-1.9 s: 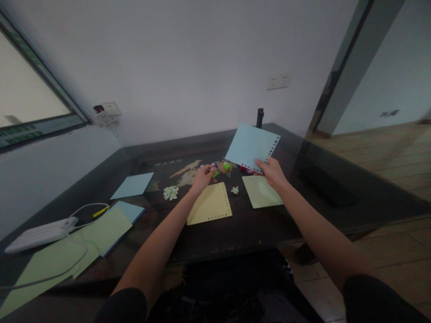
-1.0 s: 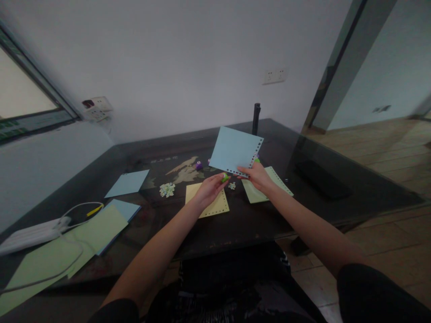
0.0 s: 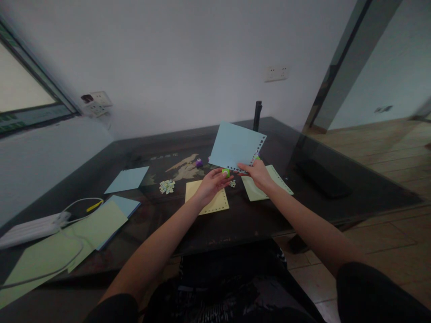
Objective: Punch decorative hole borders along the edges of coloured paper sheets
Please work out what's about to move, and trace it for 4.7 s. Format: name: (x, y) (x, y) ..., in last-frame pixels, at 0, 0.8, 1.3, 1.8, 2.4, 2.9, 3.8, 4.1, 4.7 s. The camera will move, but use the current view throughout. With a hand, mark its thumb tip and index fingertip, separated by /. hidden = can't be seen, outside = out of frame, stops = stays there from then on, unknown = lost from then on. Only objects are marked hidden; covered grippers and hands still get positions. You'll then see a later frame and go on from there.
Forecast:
blue paper sheet with punched border: (237, 146) (235, 147) (233, 156) (232, 153) stops
right hand: (236, 164)/(238, 160) (235, 167)/(236, 161) (234, 168)/(235, 165) (234, 169)/(237, 167) stops

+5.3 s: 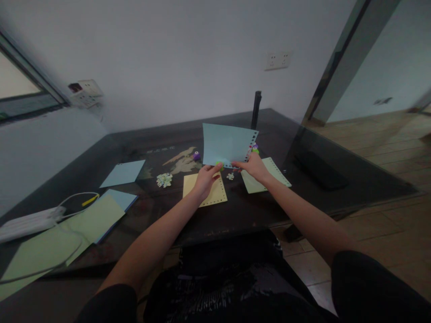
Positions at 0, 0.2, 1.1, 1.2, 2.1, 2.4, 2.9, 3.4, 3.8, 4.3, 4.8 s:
blue paper sheet with punched border: (229, 144) (229, 145) (229, 145) (229, 145) (230, 145) (230, 145) (230, 144) (235, 140) (240, 133) (239, 134) (244, 130)
green craft punch: (220, 165) (220, 166) (219, 166) (219, 166) (220, 165) (221, 164) (223, 165) (224, 165) (228, 168) (229, 173) (224, 168)
left hand: (222, 164)/(221, 166) (222, 164)/(221, 166) (222, 165)/(221, 166) (222, 164)/(221, 166) (222, 164)/(222, 167) (223, 163)/(223, 167) (224, 164)/(224, 167) (226, 166)/(227, 165) (230, 169)/(231, 165) (230, 170)/(234, 167) (224, 163)/(227, 163)
right hand: (231, 164)/(233, 162) (231, 164)/(233, 163) (231, 164)/(232, 162) (231, 164)/(232, 162) (232, 163)/(232, 161) (232, 162)/(233, 160) (232, 162)/(235, 160) (234, 159)/(237, 158) (238, 155)/(239, 153) (238, 155)/(239, 153) (243, 149)/(244, 149)

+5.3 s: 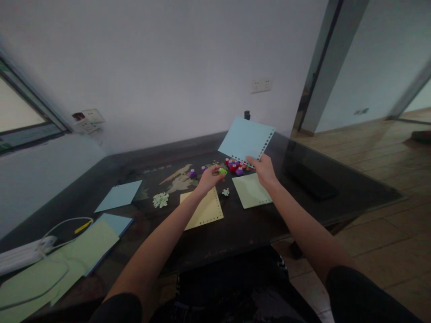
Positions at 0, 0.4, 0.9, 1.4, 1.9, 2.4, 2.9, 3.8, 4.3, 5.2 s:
blue paper sheet with punched border: (246, 140) (250, 138) (248, 139) (224, 159) (231, 166) (250, 175) (256, 187) stops
right hand: (246, 158)/(247, 155) (246, 157)/(247, 156) (243, 159)/(245, 158) (235, 173)/(235, 172) (247, 161)/(247, 160) (264, 168)/(263, 160) (266, 178)/(261, 168) (266, 180)/(262, 171) stops

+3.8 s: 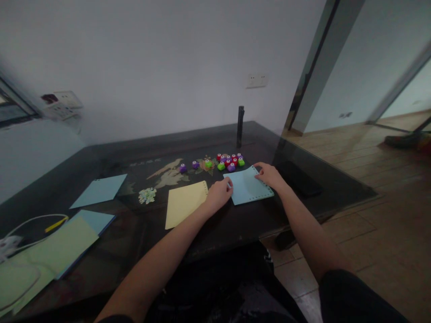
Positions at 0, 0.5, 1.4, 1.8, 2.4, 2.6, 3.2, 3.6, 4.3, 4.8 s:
yellow paper sheet with punched border: (186, 203) (186, 203) (186, 203) (186, 203) (186, 203) (186, 203) (185, 203) (185, 204) (181, 202) (181, 185)
left hand: (231, 189)/(232, 187) (231, 191)/(233, 190) (228, 183)/(225, 170) (229, 185)/(227, 171) (222, 179)/(222, 167) (195, 180)/(199, 176) (185, 198)/(183, 186) (185, 198)/(183, 185) (180, 186)/(177, 178) (185, 188)/(190, 188)
right hand: (257, 176)/(254, 168) (257, 177)/(254, 168) (257, 174)/(254, 168) (256, 174)/(254, 168) (255, 170)/(253, 165) (233, 173)/(229, 168) (199, 195)/(198, 182) (200, 194)/(198, 182) (200, 181)/(201, 180) (206, 167)/(206, 166)

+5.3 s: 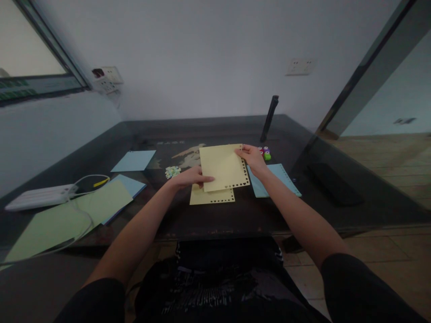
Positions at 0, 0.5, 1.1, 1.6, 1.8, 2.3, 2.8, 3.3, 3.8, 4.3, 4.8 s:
yellow paper sheet with punched border: (224, 167) (223, 165) (221, 163) (186, 138) (183, 138) (181, 138) (178, 136) (188, 140) (205, 141) (214, 149) (215, 148)
purple craft punch: (219, 152) (219, 152) (219, 152) (219, 152) (219, 152) (219, 152) (218, 152) (220, 155) (242, 161) (241, 168) (240, 169)
left hand: (214, 181)/(216, 180) (215, 185)/(215, 180) (212, 184)/(214, 180) (199, 155)/(200, 158) (199, 154)/(200, 157) (201, 155)/(202, 157) (198, 153)/(199, 155) (205, 157)/(205, 159) (224, 161)/(224, 159) (231, 171)/(230, 172) (231, 172)/(229, 172)
right hand: (234, 150)/(234, 151) (234, 149)/(235, 150) (236, 147)/(236, 150) (237, 146)/(236, 150) (236, 147)/(234, 151) (224, 150)/(225, 152) (221, 153)/(217, 148) (219, 159)/(220, 156) (237, 165)/(237, 157) (238, 169)/(239, 163) (239, 170)/(239, 165)

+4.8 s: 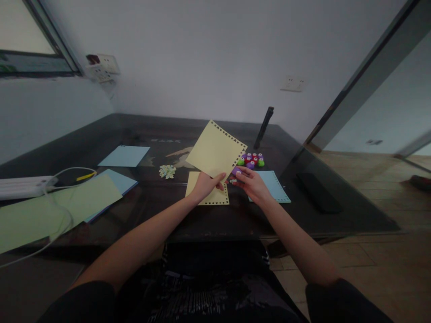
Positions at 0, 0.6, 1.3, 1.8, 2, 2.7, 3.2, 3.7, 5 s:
left hand: (227, 174)/(225, 175) (226, 175)/(225, 179) (228, 179)/(227, 183) (227, 179)/(225, 184) (227, 179)/(225, 184) (227, 180)/(225, 184) (227, 181)/(224, 186) (227, 181)/(223, 188) (227, 178)/(227, 183)

